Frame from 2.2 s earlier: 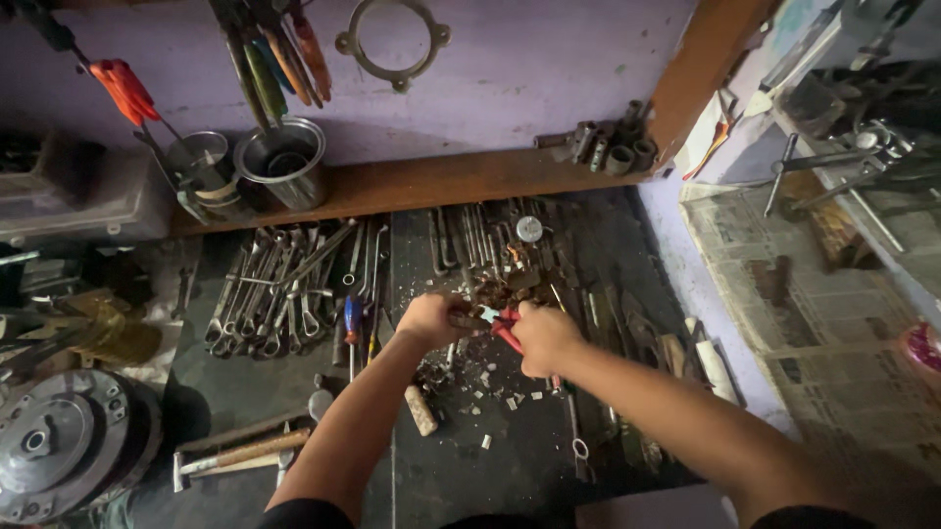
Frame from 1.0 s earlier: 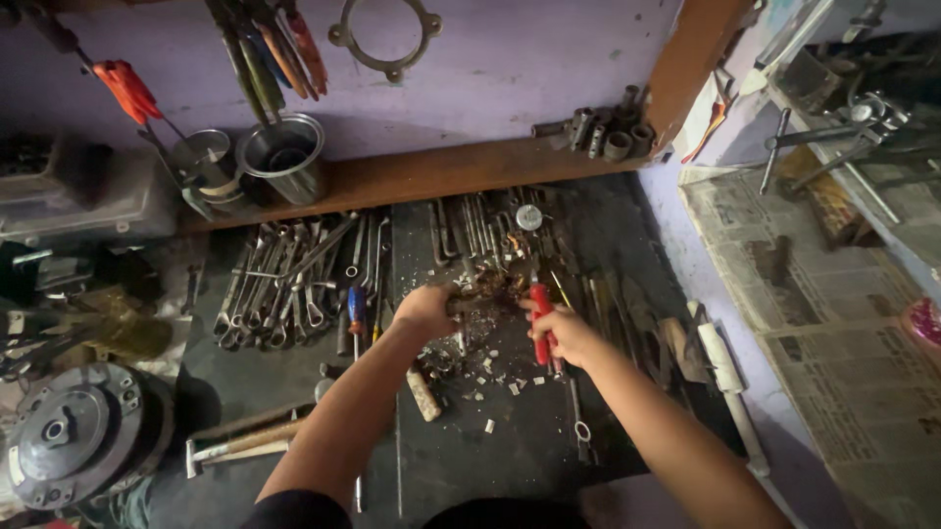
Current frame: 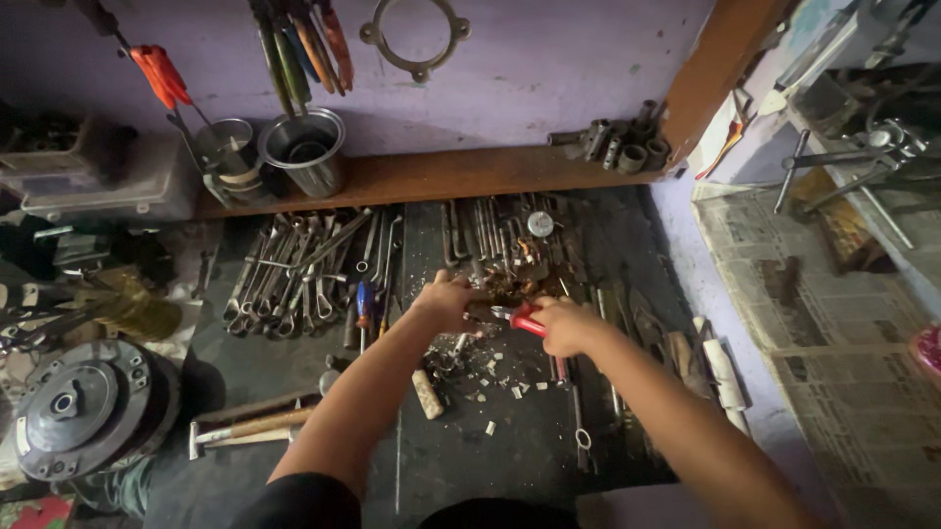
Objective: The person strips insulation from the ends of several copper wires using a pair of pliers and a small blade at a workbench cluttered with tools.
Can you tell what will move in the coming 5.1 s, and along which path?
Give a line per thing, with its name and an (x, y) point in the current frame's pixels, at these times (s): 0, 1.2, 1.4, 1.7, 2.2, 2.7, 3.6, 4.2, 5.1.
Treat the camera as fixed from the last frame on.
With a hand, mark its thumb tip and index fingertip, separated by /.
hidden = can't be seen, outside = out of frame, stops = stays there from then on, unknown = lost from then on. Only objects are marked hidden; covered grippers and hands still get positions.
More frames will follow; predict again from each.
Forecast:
red-handled pliers: (525, 322) (522, 318) (519, 314) (516, 298) (525, 299) (517, 290) (507, 311) (501, 295) (508, 307)
left hand: (478, 339)/(488, 296) (478, 336)/(486, 302) (478, 334)/(486, 303) (475, 334)/(485, 304) (480, 336)/(486, 308) (481, 330)/(484, 303) stops
right hand: (552, 343)/(522, 321) (551, 336)/(544, 333) (552, 332)/(543, 327) (544, 312)/(539, 300) (529, 334)/(528, 315) (511, 305)/(517, 288) (525, 324)/(527, 319) (525, 305)/(525, 292) (534, 320)/(534, 316)

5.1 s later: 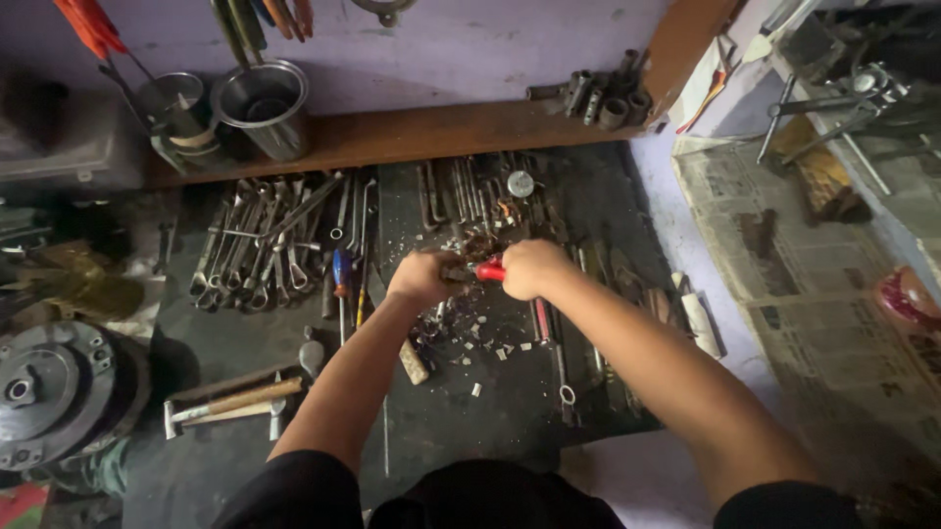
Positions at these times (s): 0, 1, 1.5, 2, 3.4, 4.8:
red-handled pliers: (493, 270) (494, 276) (492, 269) (491, 266) (517, 297) (563, 216)
left hand: (464, 291)/(460, 259) (468, 294)/(462, 265) (468, 287)/(460, 265) (458, 291)/(454, 263) (455, 290)/(467, 262) (449, 280)/(462, 262)
right hand: (520, 283)/(519, 279) (518, 312)/(511, 296) (519, 294)/(502, 265) (517, 277)/(518, 271) (537, 316)/(529, 306) (565, 248)/(568, 221)

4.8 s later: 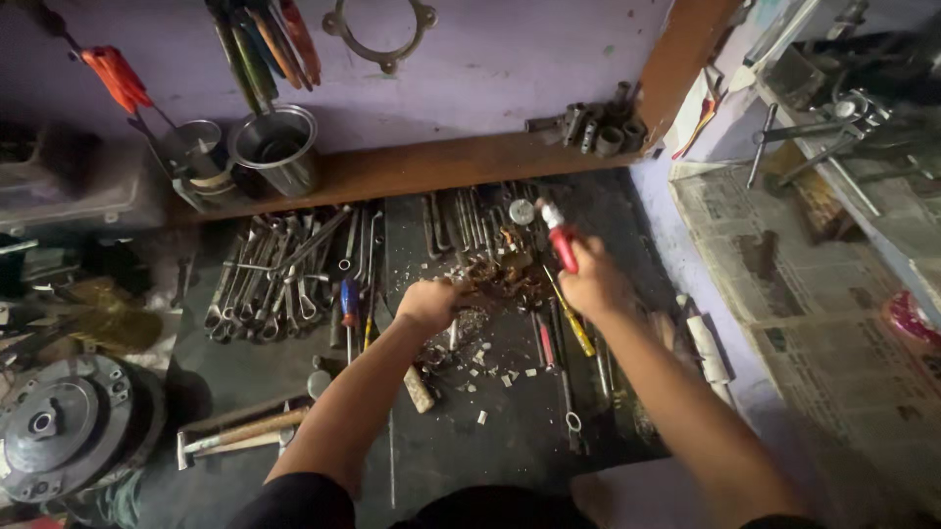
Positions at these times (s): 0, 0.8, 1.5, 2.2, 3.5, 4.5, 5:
red-handled pliers: (562, 242) (532, 294) (498, 278) (498, 278) (487, 287) (494, 301) (488, 292)
left hand: (452, 307)/(465, 289) (464, 299)/(467, 283) (460, 313)/(455, 286) (463, 308)/(449, 277) (460, 311)/(454, 271) stops
right hand: (564, 273)/(567, 246) (543, 319)/(533, 298) (512, 284)/(515, 277) (525, 289)/(523, 281) (510, 299)/(511, 292) (486, 288)/(483, 278) (479, 264)/(475, 259)

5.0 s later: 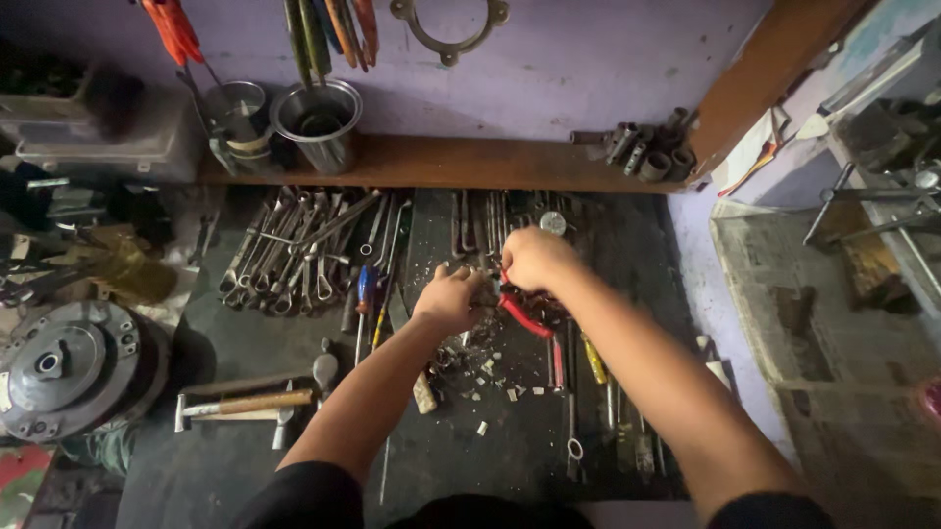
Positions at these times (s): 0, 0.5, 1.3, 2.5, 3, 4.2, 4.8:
left hand: (484, 316)/(483, 272) (487, 313)/(482, 281) (486, 319)/(482, 286) (484, 312)/(477, 287) (487, 305)/(473, 289) (461, 306)/(455, 285) (469, 310)/(470, 280)
right hand: (510, 273)/(506, 267) (516, 285)/(505, 281) (517, 302)/(516, 302) (508, 290)/(518, 292) (510, 299)/(514, 294) (496, 327)/(495, 309) (526, 332)/(513, 299)

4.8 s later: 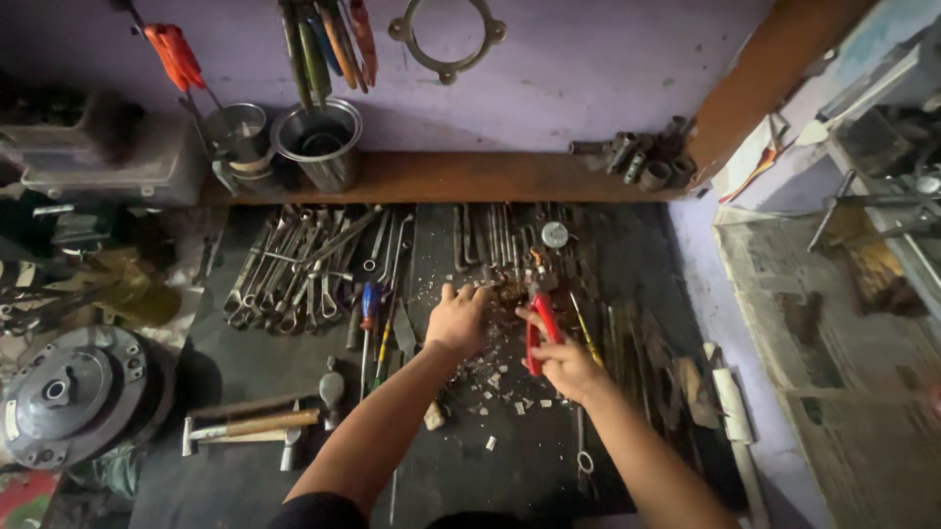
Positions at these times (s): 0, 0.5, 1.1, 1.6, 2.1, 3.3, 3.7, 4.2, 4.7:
red-handled pliers: (540, 313) (552, 358) (561, 326) (532, 347) (530, 335) (521, 326) (519, 320) (520, 333) (518, 329)
left hand: (482, 325)/(483, 295) (500, 328)/(498, 305) (502, 333)/(498, 307) (499, 330)/(500, 311) (506, 331)/(503, 306) (502, 332)/(484, 305) (500, 331)/(484, 305) stops
right hand: (539, 348)/(526, 314) (546, 361)/(540, 358) (538, 369)/(542, 334) (545, 359)/(541, 337) (534, 315)/(541, 316) (526, 293)/(548, 292) (524, 287)/(543, 286) (531, 304)/(543, 314) (523, 296)/(537, 306)

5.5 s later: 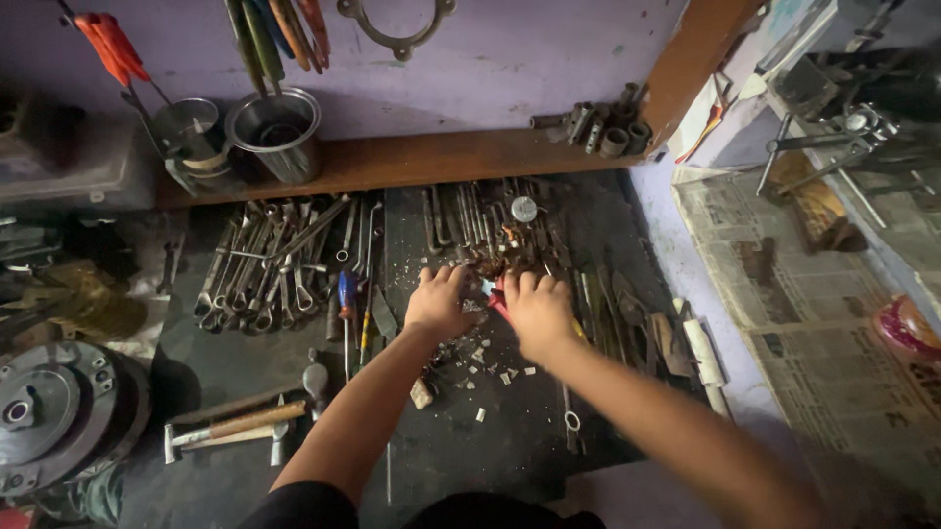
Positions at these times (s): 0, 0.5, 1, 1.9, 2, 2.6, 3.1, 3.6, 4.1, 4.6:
red-handled pliers: (500, 298) (497, 298) (502, 300) (501, 305) (502, 309) (497, 303) (503, 304) (505, 321) (508, 326) (509, 294)
left hand: (477, 320)/(461, 267) (455, 302)/(457, 271) (460, 301)/(452, 274) (457, 300)/(456, 270) (454, 303)/(455, 272) (452, 300)/(456, 269) (461, 294)/(462, 264) stops
right hand: (530, 343)/(513, 268) (520, 302)/(509, 270) (536, 332)/(531, 296) (511, 328)/(520, 291) (512, 294)/(522, 274) (495, 296)/(514, 283) (532, 338)/(524, 293) (514, 359)/(503, 332) (512, 322)/(513, 307) (523, 305)/(517, 304)

